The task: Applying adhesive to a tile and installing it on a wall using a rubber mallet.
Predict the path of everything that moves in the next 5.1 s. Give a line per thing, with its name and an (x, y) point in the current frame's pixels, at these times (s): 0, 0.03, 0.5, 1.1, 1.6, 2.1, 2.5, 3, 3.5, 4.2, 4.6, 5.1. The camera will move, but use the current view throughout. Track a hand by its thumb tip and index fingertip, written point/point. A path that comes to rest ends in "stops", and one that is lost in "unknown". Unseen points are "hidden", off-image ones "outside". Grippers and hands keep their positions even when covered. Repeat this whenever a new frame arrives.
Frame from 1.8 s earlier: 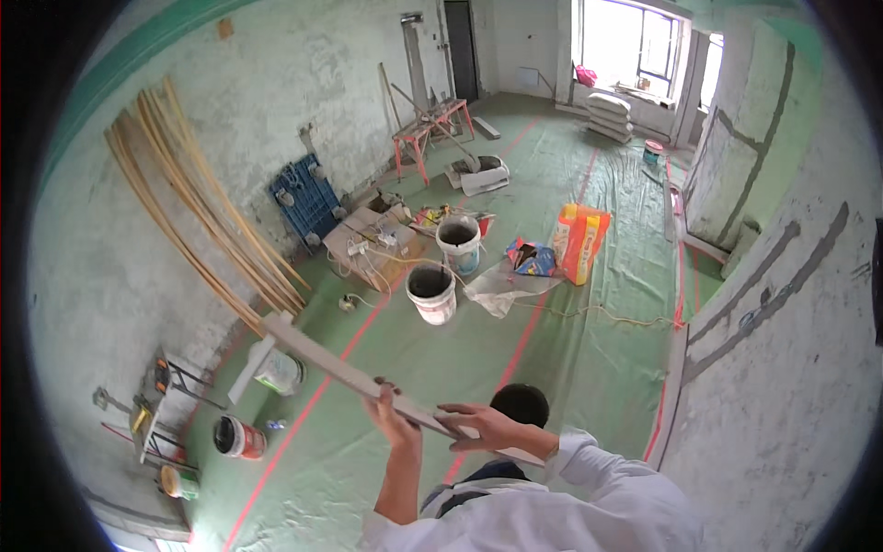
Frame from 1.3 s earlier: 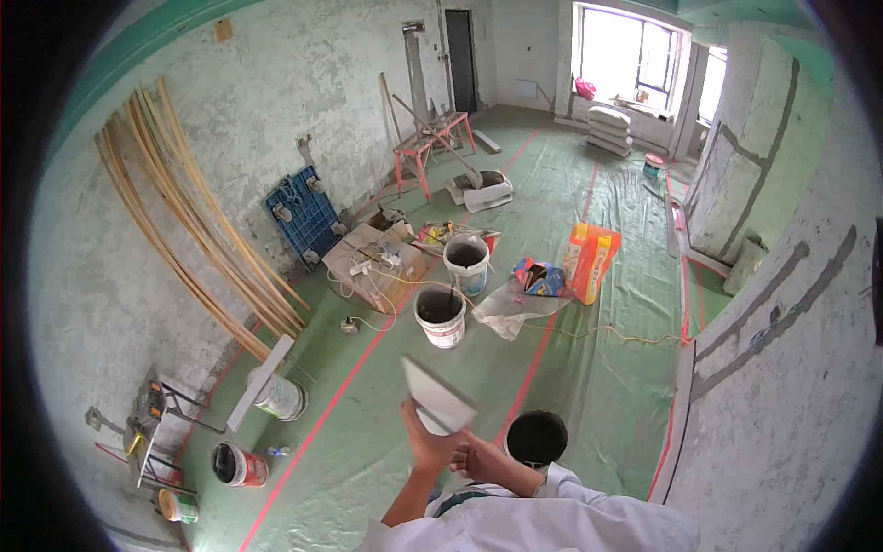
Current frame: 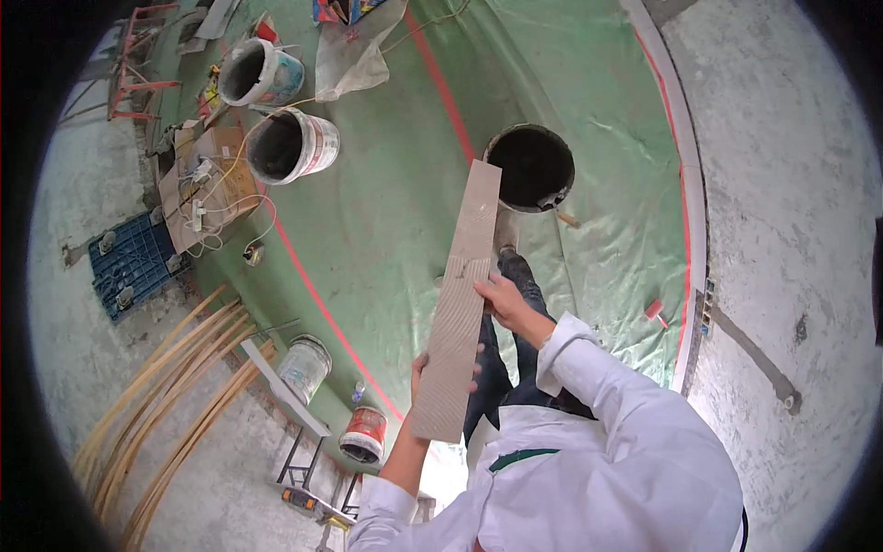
long narrow tile: (461, 293) (462, 289) (476, 270) (474, 278) (454, 291) (462, 273) (461, 271) (459, 273) (450, 287) (454, 275) (450, 283) (450, 283)
wooden-handled trowel: (555, 210) (555, 210) (565, 196) (554, 161) (518, 154) (540, 175) (495, 217) (544, 204) (530, 156) (542, 185) (479, 256) (509, 242)
left hand: (423, 350)/(469, 339) (425, 349)/(470, 339) (435, 325)/(482, 349) (433, 338)/(470, 362) (430, 350)/(450, 377) (421, 336)/(456, 353) (424, 325)/(453, 339) (419, 330)/(450, 346) (407, 347)/(437, 363) (411, 329)/(444, 349) (418, 322)/(449, 337) (417, 324)/(449, 340)
right hand: (479, 278)/(472, 272) (482, 276)/(475, 273) (569, 220)/(574, 216) (551, 175)/(559, 180) (524, 167)/(528, 173) (547, 194)/(543, 200) (484, 236)/(490, 236) (539, 228)/(545, 237) (526, 159)/(529, 165) (540, 210)/(536, 211) (466, 273)/(472, 272) (519, 255)/(515, 261)

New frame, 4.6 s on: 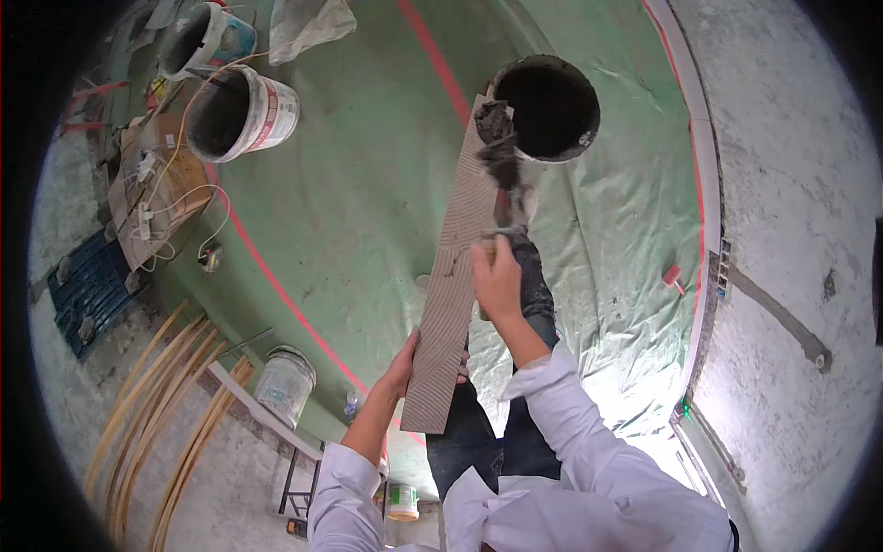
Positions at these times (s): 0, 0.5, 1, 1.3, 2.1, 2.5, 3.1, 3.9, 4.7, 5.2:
long narrow tile: (454, 265) (453, 267) (457, 260) (448, 274) (461, 258) (457, 270) (456, 273) (448, 295) (459, 279) (461, 288)
wooden-handled trowel: (508, 214) (542, 196) (562, 148) (542, 117) (548, 109) (577, 234) (587, 246) hidden (601, 325) (529, 347)
left hand: (416, 326)/(462, 340) (415, 329)/(462, 345) (416, 344)/(469, 363) (410, 370)/(454, 392) (422, 356)/(473, 375) (420, 368)/(463, 376) (416, 371)/(456, 377) (398, 426)/(436, 439) (423, 373)/(465, 381) (427, 368)/(470, 373)
right hand: (481, 246)/(488, 245) (550, 215)/(543, 225) (565, 156)/(566, 173) (539, 129)/(550, 140) (555, 120)/(568, 129) (556, 285)/(562, 275) (571, 295)/(576, 293) (552, 118)/(550, 118) (569, 377)/(574, 362) (520, 387)/(516, 375)

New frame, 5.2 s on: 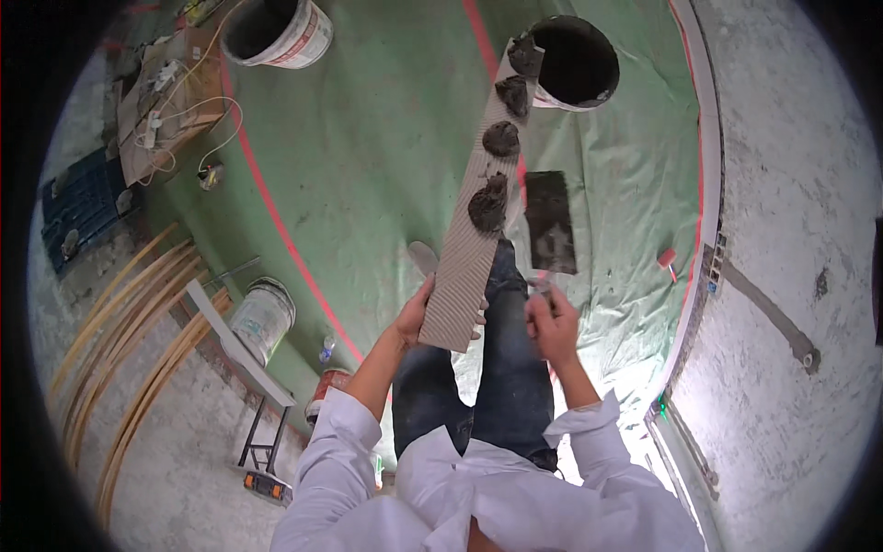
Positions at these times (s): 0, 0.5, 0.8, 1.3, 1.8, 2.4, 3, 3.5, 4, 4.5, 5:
long narrow tile: (484, 189) (478, 181) (476, 206) (474, 213) (476, 179) (494, 195) (503, 212) (499, 222) (492, 213) (493, 201) (484, 175)
wooden-handled trowel: (550, 251) (624, 84) (587, 62) (572, 75) (612, 91) (550, 321) (535, 365) (505, 381) (576, 351) (557, 340) (600, 137)
left hand: (434, 270)/(479, 284) (416, 287)/(465, 310) (402, 330)/(429, 347) (404, 341)/(424, 353) (417, 291)/(469, 313) (443, 284)/(490, 281) (448, 285)/(497, 281) (453, 291)/(503, 284) (450, 291)/(492, 279) (445, 292)/(484, 281) (409, 302)/(452, 282)
right hand: (538, 293)/(533, 284) (636, 110)/(642, 115) (597, 80)/(598, 82) (583, 84)/(588, 78) (629, 107)/(641, 110) (543, 379)/(548, 360) (538, 395)/(543, 385) (536, 413)/(526, 408) (605, 388)/(595, 384) (577, 368)/(573, 372) (614, 148)/(605, 166)

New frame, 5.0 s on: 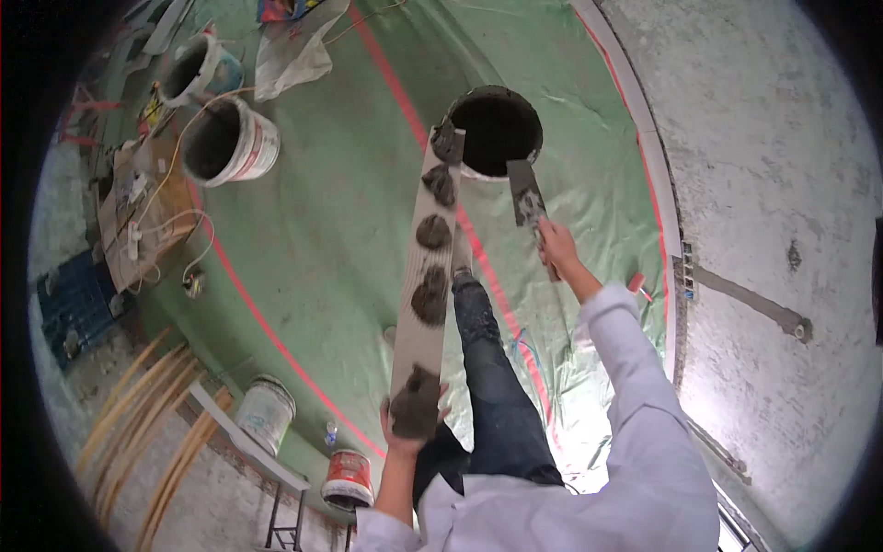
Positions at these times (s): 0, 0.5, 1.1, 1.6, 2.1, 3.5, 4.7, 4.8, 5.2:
long narrow tile: (428, 276) (425, 279) (420, 294) (426, 271) (425, 294) (434, 267) (436, 265) (437, 266) (436, 277)
wooden-handled trowel: (530, 210) (541, 214) (486, 143) (530, 146) (498, 293) (499, 132) (502, 219) (498, 237) (471, 274)
left hand: (384, 395)/(418, 372) (379, 416)/(420, 396) (375, 439)/(407, 422) (374, 410)/(407, 388) (380, 397)/(420, 370) (377, 393)/(405, 377) (379, 390)/(417, 370) (383, 390)/(420, 368) (392, 393)/(426, 369)
right hand: (543, 217)/(539, 235) (554, 217)/(558, 225) (500, 150)/(503, 147) (545, 157)/(557, 156) (499, 334)/(501, 321) (517, 129)/(522, 140) (526, 228)/(512, 246) (521, 246)/(505, 265) (487, 284)/(486, 295)

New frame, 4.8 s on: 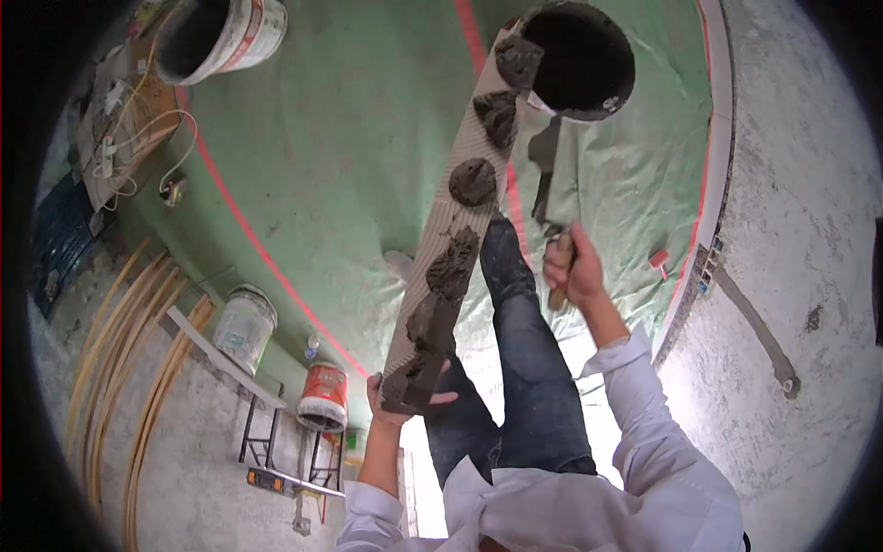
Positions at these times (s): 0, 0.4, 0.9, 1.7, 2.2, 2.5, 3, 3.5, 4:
long narrow tile: (459, 218) (456, 232) (457, 225) (471, 216) (456, 214) (441, 226) (566, 389) (629, 435) (676, 436)
wooden-handled trowel: (548, 201) (502, 239) (524, 167) (607, 116) (594, 116) stops
left hand: (373, 373)/(418, 342) (382, 373)/(425, 343) (386, 370)/(428, 342) (383, 377)/(426, 348) (382, 388)/(424, 357) (358, 411)/(390, 378) (363, 505)/(366, 430) (614, 432)/(625, 421) (721, 410)/(716, 399)
right hand: (575, 222)/(549, 241) (520, 258)/(514, 268) (552, 183)/(535, 199) (597, 135)/(596, 132) (507, 155)/(494, 141) (488, 163)/(478, 165) (639, 361)/(637, 341) (631, 443)/(636, 439) (655, 444)/(658, 441)

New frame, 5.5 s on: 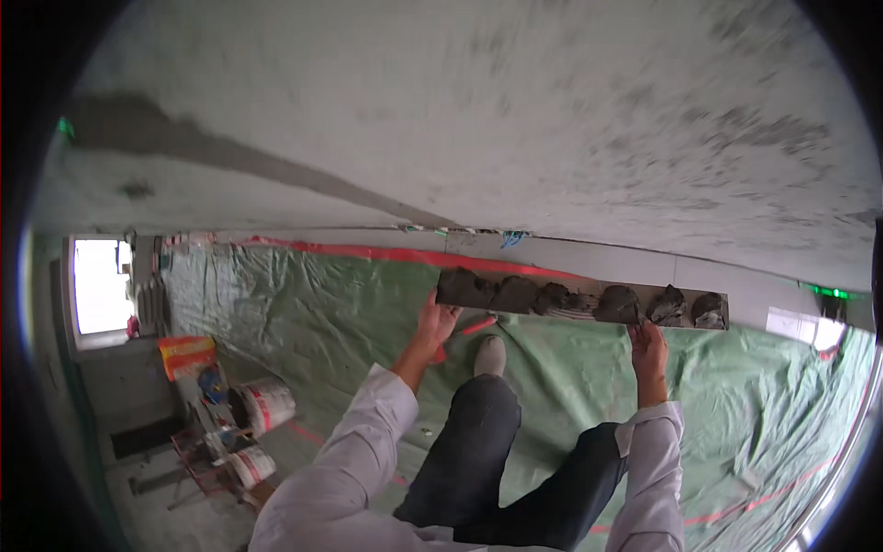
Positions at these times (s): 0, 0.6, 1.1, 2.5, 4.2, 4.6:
long narrow tile: (586, 301) (559, 271) (550, 259) (545, 257) (541, 253) (540, 247)
left hand: (436, 286)/(449, 280) (444, 261)/(455, 254) (444, 248)/(454, 245) (441, 249)/(447, 244) (469, 235)/(454, 235) (473, 229)/(457, 230)
right hand: (651, 323)/(650, 323) (621, 286)/(621, 286) (616, 277)/(615, 276) (611, 271)/(611, 270) (615, 245)/(610, 247) (618, 240)/(612, 243)

